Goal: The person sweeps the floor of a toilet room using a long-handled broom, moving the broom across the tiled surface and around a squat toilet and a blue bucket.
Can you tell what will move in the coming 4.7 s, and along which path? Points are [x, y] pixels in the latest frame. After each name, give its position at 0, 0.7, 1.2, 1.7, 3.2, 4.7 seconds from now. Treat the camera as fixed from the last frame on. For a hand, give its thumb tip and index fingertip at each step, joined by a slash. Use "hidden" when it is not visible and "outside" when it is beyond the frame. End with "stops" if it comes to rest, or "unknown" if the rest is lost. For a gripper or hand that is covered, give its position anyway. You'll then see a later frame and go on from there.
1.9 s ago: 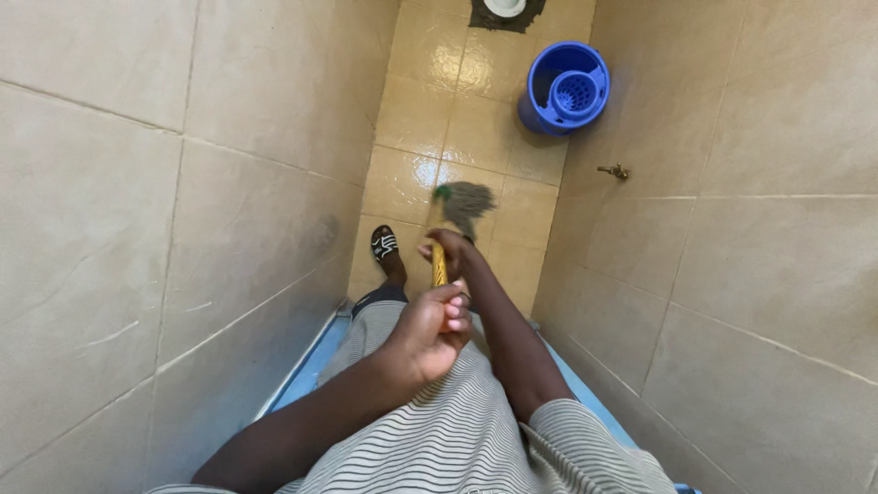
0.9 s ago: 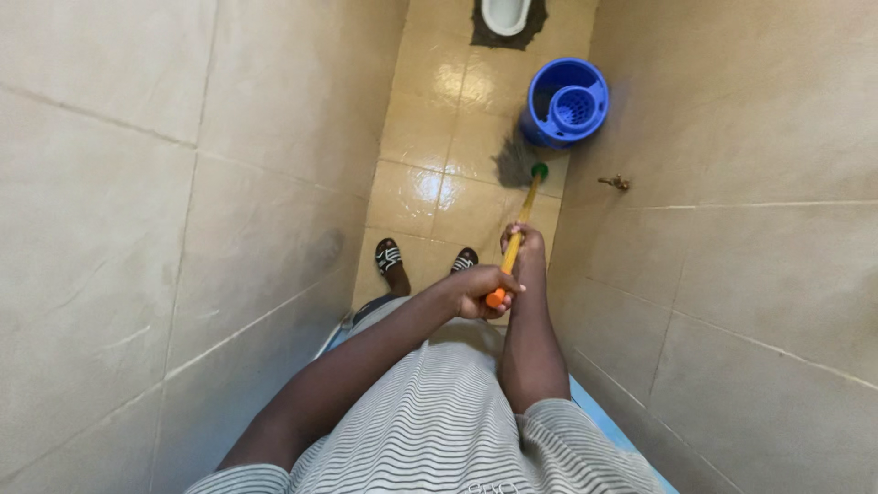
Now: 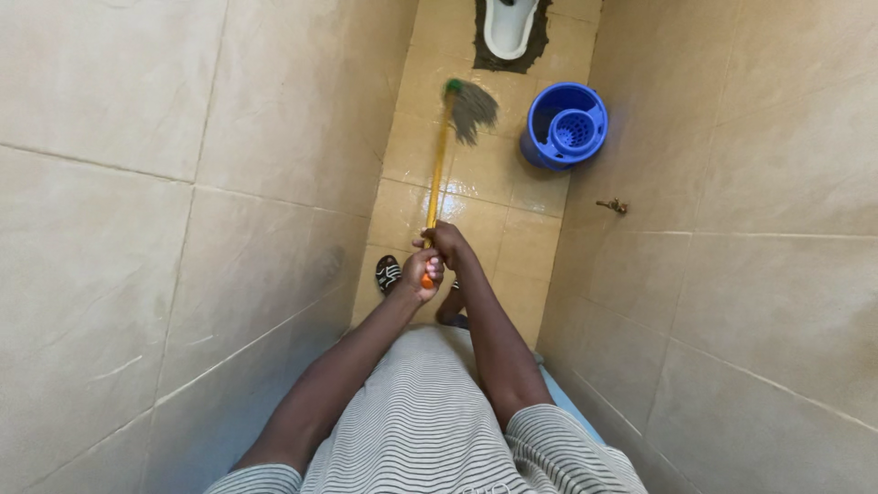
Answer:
string mop with yellow handle: [439, 162] [474, 204] [516, 249] [438, 203] [487, 218] [546, 270]
left hand: [439, 248]/[435, 251] [506, 296]/[492, 299] [467, 304]/[454, 308] [388, 278]/[382, 279] [488, 290]/[483, 295] [516, 333]/[510, 336]
right hand: [422, 231]/[422, 231] [479, 231]/[469, 238] [488, 261]/[488, 266] [400, 231]/[384, 249] [471, 249]/[466, 257] [510, 288]/[508, 292]

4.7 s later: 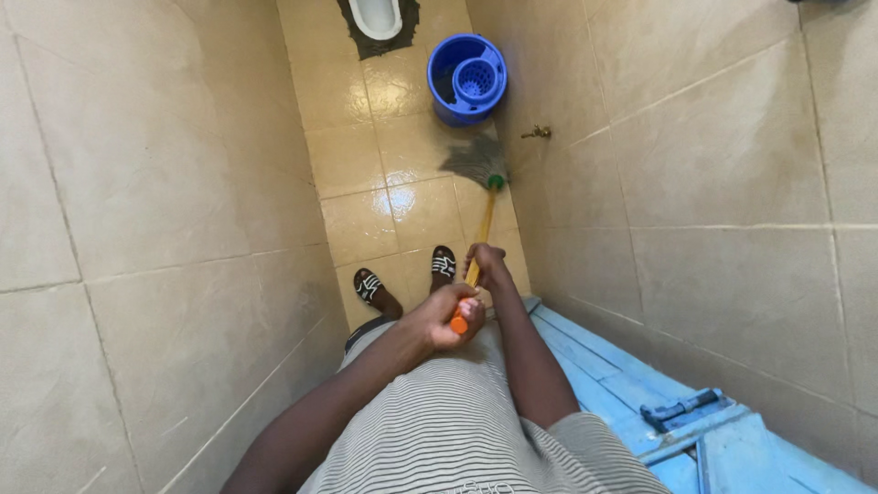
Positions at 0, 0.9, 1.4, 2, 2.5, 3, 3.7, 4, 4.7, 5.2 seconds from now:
string mop with yellow handle: [486, 220] [406, 212] [387, 238] [500, 267] [440, 254] [331, 204] [433, 202] [439, 202] [383, 310] [404, 215]
left hand: [478, 290]/[472, 296] [390, 278]/[389, 284] [442, 285]/[431, 292] [493, 288]/[496, 295] [392, 223]/[384, 228] [350, 258]/[345, 265] [464, 257]/[457, 266] [408, 262]/[409, 268] [442, 248]/[446, 255] [496, 150]/[490, 169]
right hand: [468, 250]/[468, 254] [394, 235]/[390, 242] [403, 260]/[400, 267] [484, 285]/[481, 285] [398, 234]/[391, 239] [339, 225]/[338, 236] [457, 219]/[458, 222] [433, 229]/[435, 232] [407, 294]/[415, 303] [451, 191]/[451, 206]

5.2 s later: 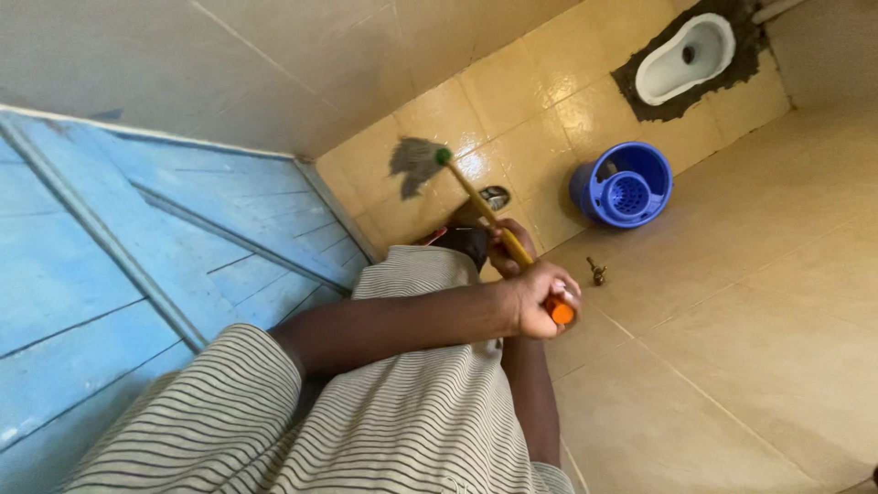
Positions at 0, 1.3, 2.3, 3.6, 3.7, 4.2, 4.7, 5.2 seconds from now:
string mop with yellow handle: [475, 196] [557, 2] [564, 108] [526, 186] [525, 204] [520, 113] [492, 103] [509, 239]
left hand: [577, 283]/[557, 282] [531, 48]/[515, 45] [493, 169]/[493, 168] [479, 232]/[472, 237] [477, 215]/[473, 223] [488, 82]/[478, 84] [426, 192]/[418, 198] [448, 315]/[442, 319]
right hand: [508, 234]/[492, 238] [516, 161]/[509, 157] [509, 144]/[504, 147] [483, 198]/[486, 202] [483, 202]/[484, 204] [480, 99]/[477, 102] [440, 135]/[433, 131] [485, 255]/[478, 256]

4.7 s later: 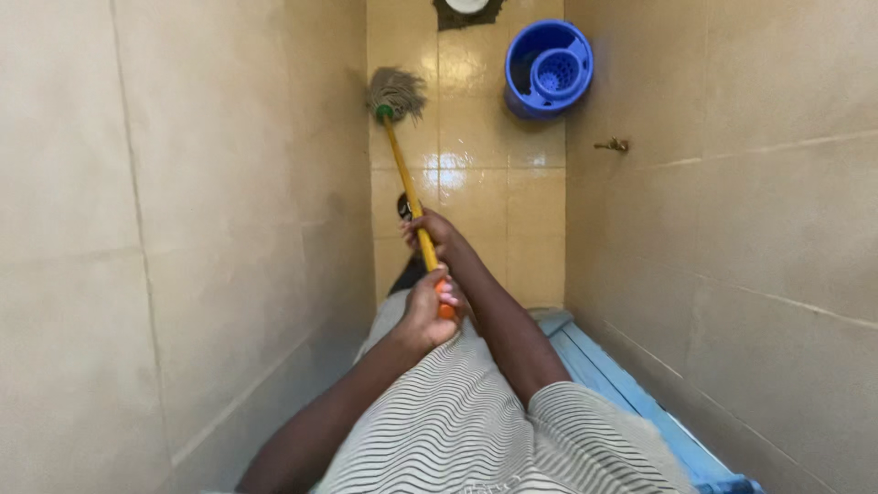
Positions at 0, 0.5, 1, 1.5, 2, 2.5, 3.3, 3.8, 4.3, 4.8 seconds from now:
string mop with yellow handle: [403, 172] [527, 216] [490, 207] [396, 187] [445, 176] [410, 193] [393, 188] [428, 200] [383, 218] [514, 237]
left hand: [441, 271]/[442, 281] [560, 315]/[559, 324] [432, 290]/[429, 296] [406, 254]/[420, 273] [431, 251]/[432, 269] [386, 271]/[387, 271] [420, 274]/[421, 271] [391, 281]/[390, 292] [405, 301]/[412, 314] [477, 304]/[477, 315]
right hand: [407, 223]/[400, 226] [531, 240]/[528, 246] [437, 241]/[426, 251] [407, 237]/[398, 246] [428, 232]/[424, 246] [390, 251]/[383, 265] [410, 259]/[414, 278] [397, 265]/[393, 275] [386, 253]/[390, 257] [486, 258]/[487, 260]

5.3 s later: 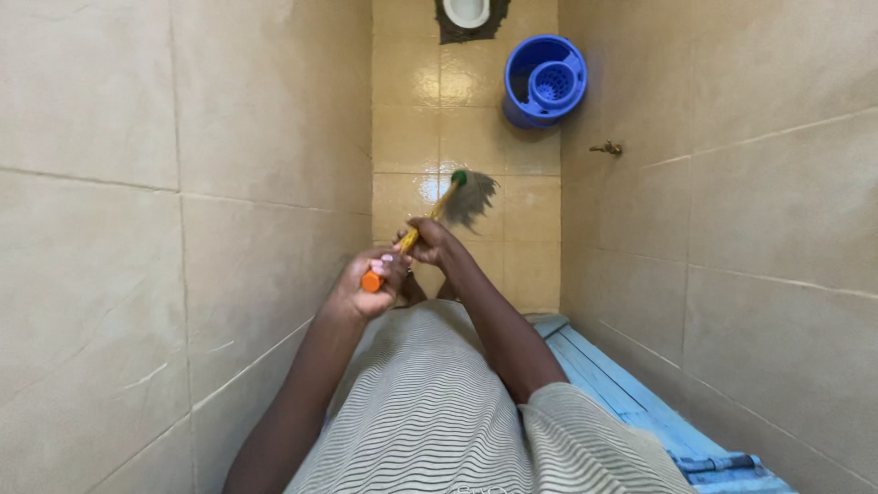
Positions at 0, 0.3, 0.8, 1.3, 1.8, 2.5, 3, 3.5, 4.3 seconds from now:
string mop with yellow handle: [440, 206] [421, 154] [413, 218] [529, 229] [458, 218] [398, 175] [467, 178] [510, 231] [421, 130]
left hand: [393, 249]/[404, 255] [407, 253]/[392, 240] [456, 273]/[449, 248] [483, 277]/[489, 270] [450, 271]/[452, 262] [437, 254]/[438, 247] [500, 256]/[499, 246] [446, 275]/[445, 279] [426, 222]/[401, 198]
right hand: [409, 219]/[401, 230] [392, 220]/[418, 219] [432, 227]/[425, 229] [504, 237]/[500, 239] [435, 224]/[433, 232] [409, 216]/[399, 229] [474, 203]/[475, 209] [468, 249]/[468, 256] [422, 204]/[415, 219]

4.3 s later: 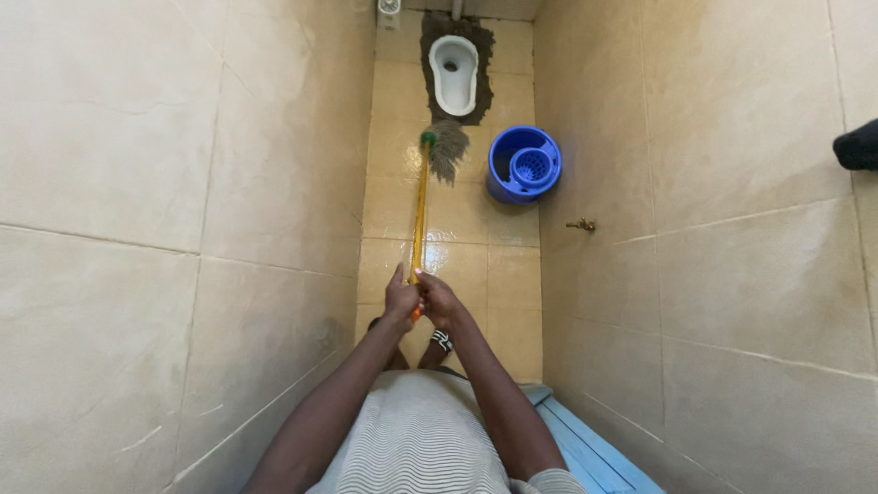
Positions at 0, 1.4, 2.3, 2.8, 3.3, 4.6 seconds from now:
string mop with yellow handle: [421, 203] [397, 249] [501, 295] [446, 247] [405, 221] [484, 282]
left hand: [423, 288]/[400, 265] [436, 327]/[419, 306] [441, 337]/[443, 341] [433, 311]/[432, 299] [422, 294]/[417, 282] [442, 327]/[449, 334]
right hand: [420, 271]/[412, 285] [397, 272]/[393, 277] [463, 310]/[455, 315] [425, 275]/[417, 296] [418, 282]/[410, 297] [451, 287]/[446, 293]

